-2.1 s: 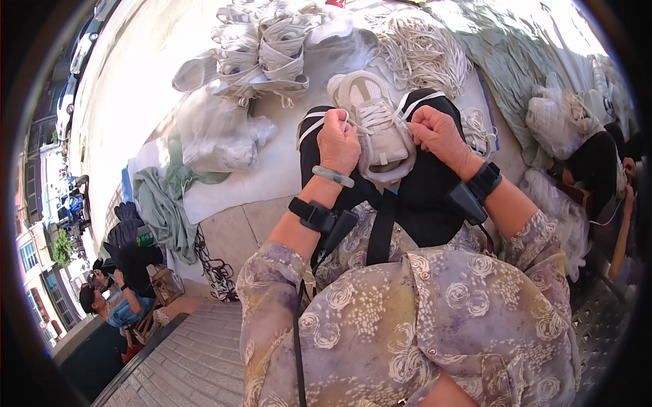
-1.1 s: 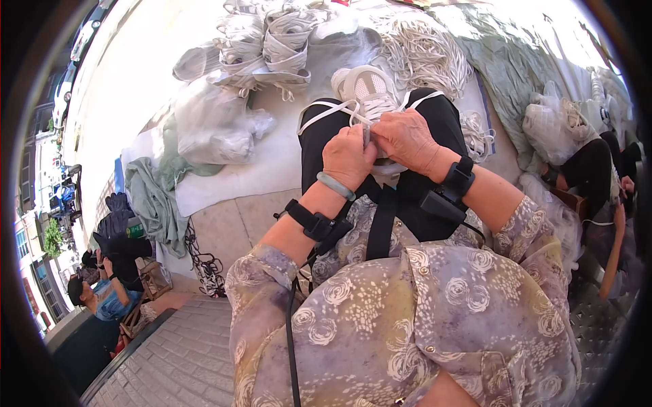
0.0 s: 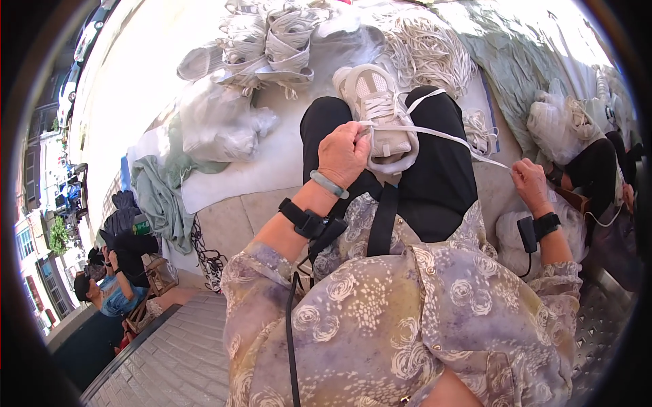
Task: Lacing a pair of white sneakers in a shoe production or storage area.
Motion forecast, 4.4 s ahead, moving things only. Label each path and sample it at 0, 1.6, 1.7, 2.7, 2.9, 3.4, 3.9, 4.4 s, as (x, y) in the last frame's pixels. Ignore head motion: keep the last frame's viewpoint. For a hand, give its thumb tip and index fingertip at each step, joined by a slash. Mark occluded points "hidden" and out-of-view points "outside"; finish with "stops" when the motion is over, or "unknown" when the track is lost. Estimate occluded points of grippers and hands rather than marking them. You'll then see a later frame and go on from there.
white sneaker upper: (380, 117) (379, 96) (379, 96) (377, 117) stops
white shoelace: (383, 114) (399, 111) (400, 111) (375, 115) stops
left hand: (362, 137)/(358, 128) (394, 123)/(390, 116) (394, 122)/(390, 115) (299, 168)/(294, 160) (349, 145)/(345, 134) (355, 146)/(350, 143) (355, 143)/(351, 143) (352, 146)/(346, 148)
right hand: (516, 172)/(517, 169) (405, 125)/(407, 124) (405, 125)/(407, 124) (406, 110)/(413, 115) (404, 107)/(406, 113) (405, 117)/(407, 117) (402, 110)/(403, 115) (400, 116)/(406, 116)

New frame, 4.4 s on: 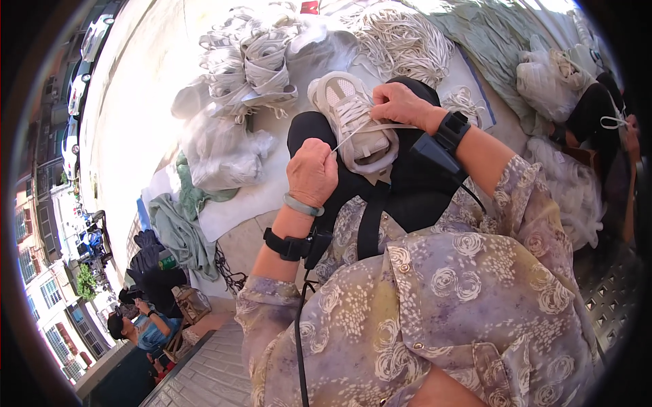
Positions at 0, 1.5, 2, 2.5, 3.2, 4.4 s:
left hand: (332, 154)/(327, 157) (294, 200)/(291, 189) (342, 143)/(330, 136) (332, 131)/(326, 131) (242, 246)/(241, 250) (326, 138)/(331, 141)
right hand: (375, 114)/(382, 112) (461, 113)/(463, 107) (465, 118)/(464, 113) (471, 97)/(469, 92) (543, 77)/(543, 81) (381, 109)/(385, 114)

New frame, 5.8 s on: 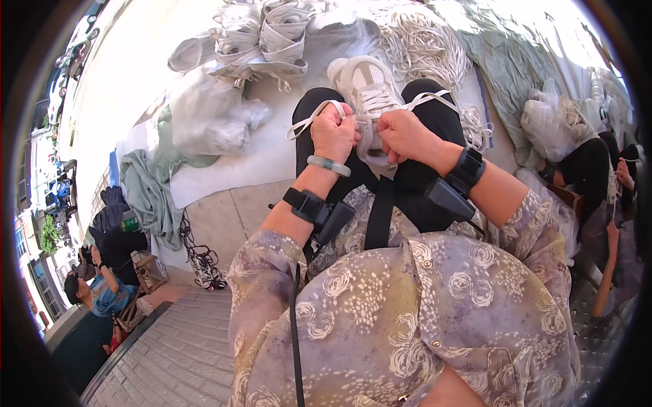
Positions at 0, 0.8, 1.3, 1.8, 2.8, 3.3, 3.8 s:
left hand: (354, 116)/(352, 113) (358, 113)/(359, 110) (362, 106)/(358, 107) (319, 103)/(325, 105) (396, 119)/(393, 115) (323, 157)/(320, 158) (259, 196)/(256, 196)
right hand: (387, 134)/(385, 142) (379, 130)/(372, 127) (377, 127)/(374, 130) (490, 158)/(492, 165) (405, 122)/(403, 117) (408, 128)/(403, 114) (406, 129)/(403, 113)

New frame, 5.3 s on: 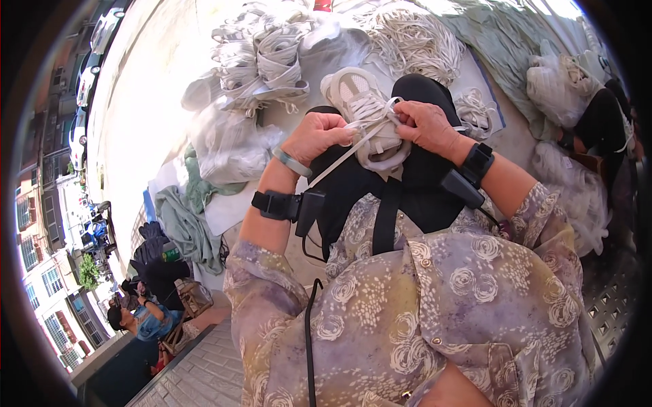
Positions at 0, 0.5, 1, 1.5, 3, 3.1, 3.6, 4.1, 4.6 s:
left hand: (352, 134)/(351, 137) (323, 100)/(323, 108) (338, 123)/(338, 123) (357, 148)/(337, 139) (383, 145)/(385, 132) (383, 141)/(384, 127) (384, 135)/(383, 124) (383, 129)/(384, 122) (381, 126)/(381, 122)
right hand: (401, 130)/(398, 116) (400, 136)/(404, 126) (449, 122)/(444, 106) (483, 103)/(480, 96) (418, 143)/(419, 147) (410, 130)/(410, 132) (396, 112)/(396, 114) (390, 119)/(392, 123) (389, 118)/(393, 122)

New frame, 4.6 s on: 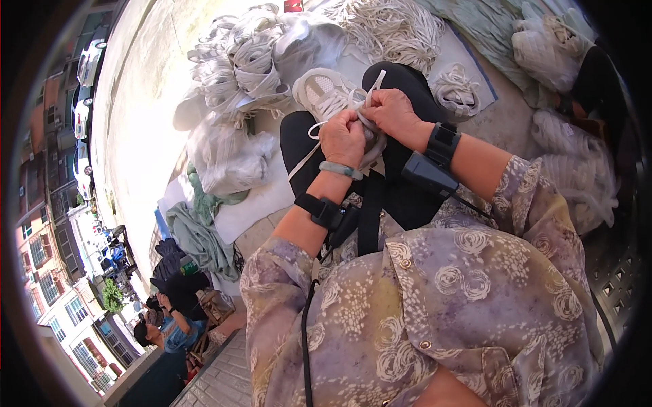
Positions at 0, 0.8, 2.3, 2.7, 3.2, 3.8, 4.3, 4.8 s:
left hand: (357, 121)/(357, 117) (326, 197)/(321, 200) (314, 162)/(313, 158) (271, 179)/(271, 174) (251, 186)/(252, 184) (327, 125)/(330, 123) (331, 121)/(330, 118) (337, 123)/(331, 118)
right hand: (364, 112)/(369, 115) (372, 101)/(370, 104) (391, 92)/(389, 85) (369, 116)/(368, 116) (359, 139)/(359, 139) (358, 137)/(354, 144) (355, 134)/(349, 139) (348, 134)/(346, 138)

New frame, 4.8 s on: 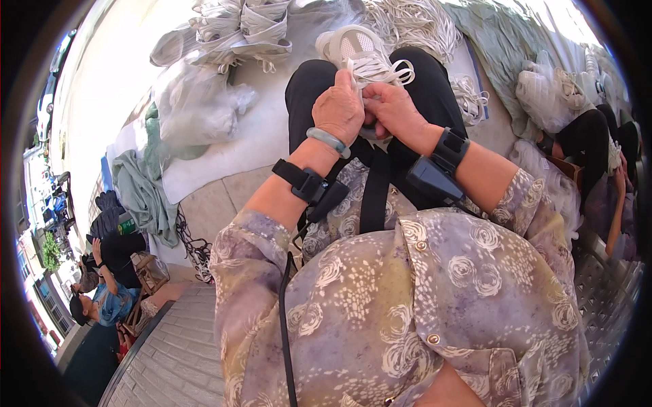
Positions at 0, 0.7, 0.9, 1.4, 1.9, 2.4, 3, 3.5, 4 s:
white sneaker upper: (365, 73) (367, 82) (368, 81) (359, 84) (399, 65) (351, 83) (350, 82) (515, 69) (531, 106)
white shoelace: (373, 69) (372, 78) (370, 78) (357, 75) (421, 52) (347, 80) (350, 76) (541, 85) (558, 121)
left hand: (358, 88)/(351, 81) (342, 96)/(343, 102) (332, 98)/(333, 99) (323, 98)/(323, 90) (330, 90)/(335, 96) (309, 87)/(335, 93) (318, 83)/(334, 91) (322, 81)/(329, 94) (365, 129)/(362, 107)
right hand: (366, 102)/(361, 106) (437, 122)/(443, 131) (413, 116)/(425, 115) (406, 91)/(403, 82) (446, 85)/(434, 71) (391, 92)/(384, 75) (394, 84)/(379, 64) (532, 96)/(518, 78) (535, 138)/(525, 119)

